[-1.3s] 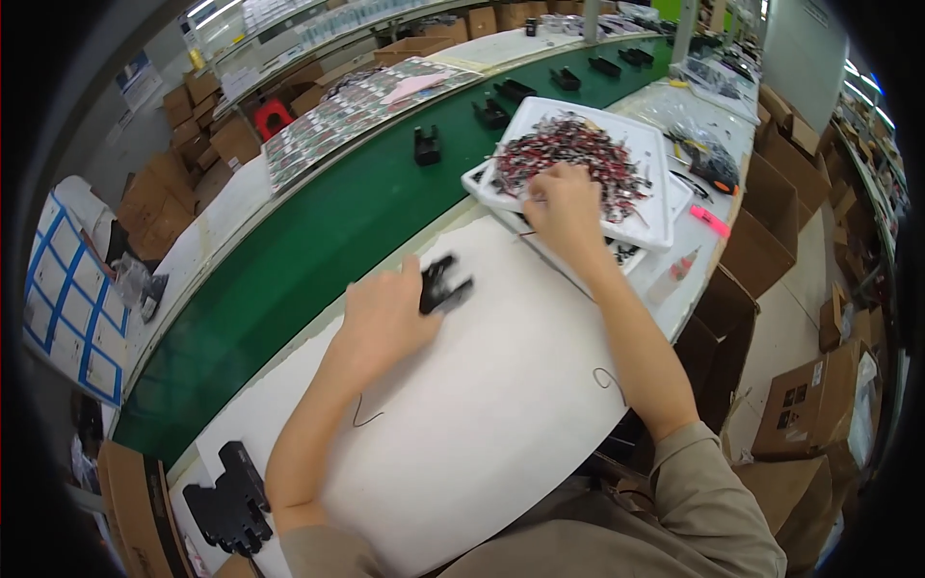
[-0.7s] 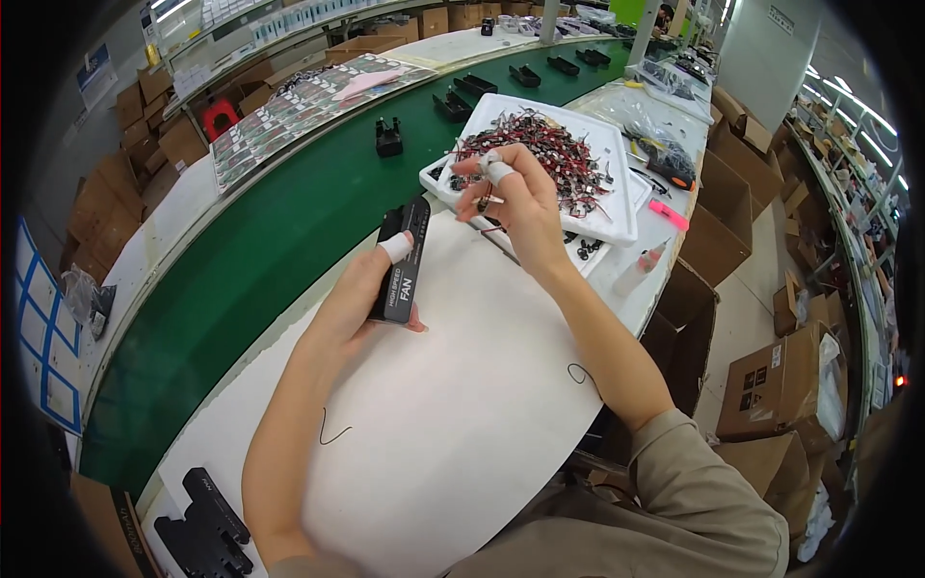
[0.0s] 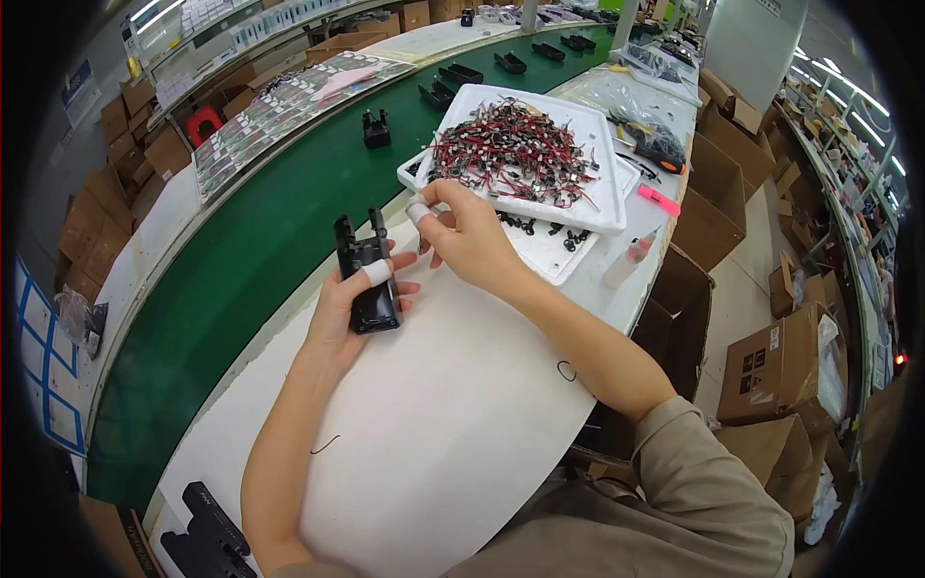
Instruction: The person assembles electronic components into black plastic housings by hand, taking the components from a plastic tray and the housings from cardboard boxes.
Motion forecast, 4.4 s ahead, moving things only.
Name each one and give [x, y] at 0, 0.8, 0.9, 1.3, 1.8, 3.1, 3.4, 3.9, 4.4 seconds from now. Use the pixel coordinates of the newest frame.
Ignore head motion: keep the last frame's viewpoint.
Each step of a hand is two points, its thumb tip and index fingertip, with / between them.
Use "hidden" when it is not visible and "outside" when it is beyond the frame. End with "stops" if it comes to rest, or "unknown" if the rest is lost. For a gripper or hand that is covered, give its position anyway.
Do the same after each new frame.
black plastic fan housing: [369, 280] [365, 284] [361, 283] [357, 284] [372, 277] [391, 284] stops
small wired electronic component: [432, 214] [414, 228] [408, 230] [412, 227] [434, 201] [403, 243] [403, 246] stops
left hand: [387, 264]/[391, 245] [369, 265]/[389, 244] [365, 261]/[387, 241] [348, 258]/[386, 241] [329, 243]/[386, 238] [369, 249]/[413, 262] [369, 252]/[416, 264] [373, 251]/[415, 270] [374, 251]/[415, 275]
right hand: [412, 214]/[416, 211] [408, 238]/[411, 205] [410, 242]/[406, 201] [403, 247]/[396, 235] [416, 213]/[419, 212] [408, 249]/[413, 216] [412, 251]/[417, 210] [409, 253]/[415, 214] [414, 260]/[406, 224]

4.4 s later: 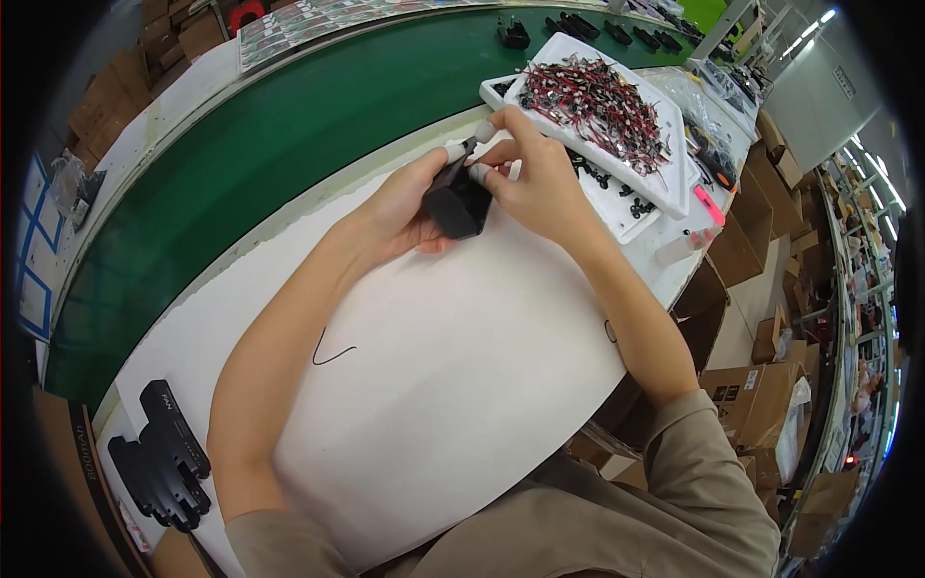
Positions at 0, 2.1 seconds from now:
black plastic fan housing: [458, 195] [442, 68]
left hand: [447, 150]/[481, 189] [439, 48]/[447, 66]
right hand: [486, 173]/[491, 133] [477, 156]/[486, 128]

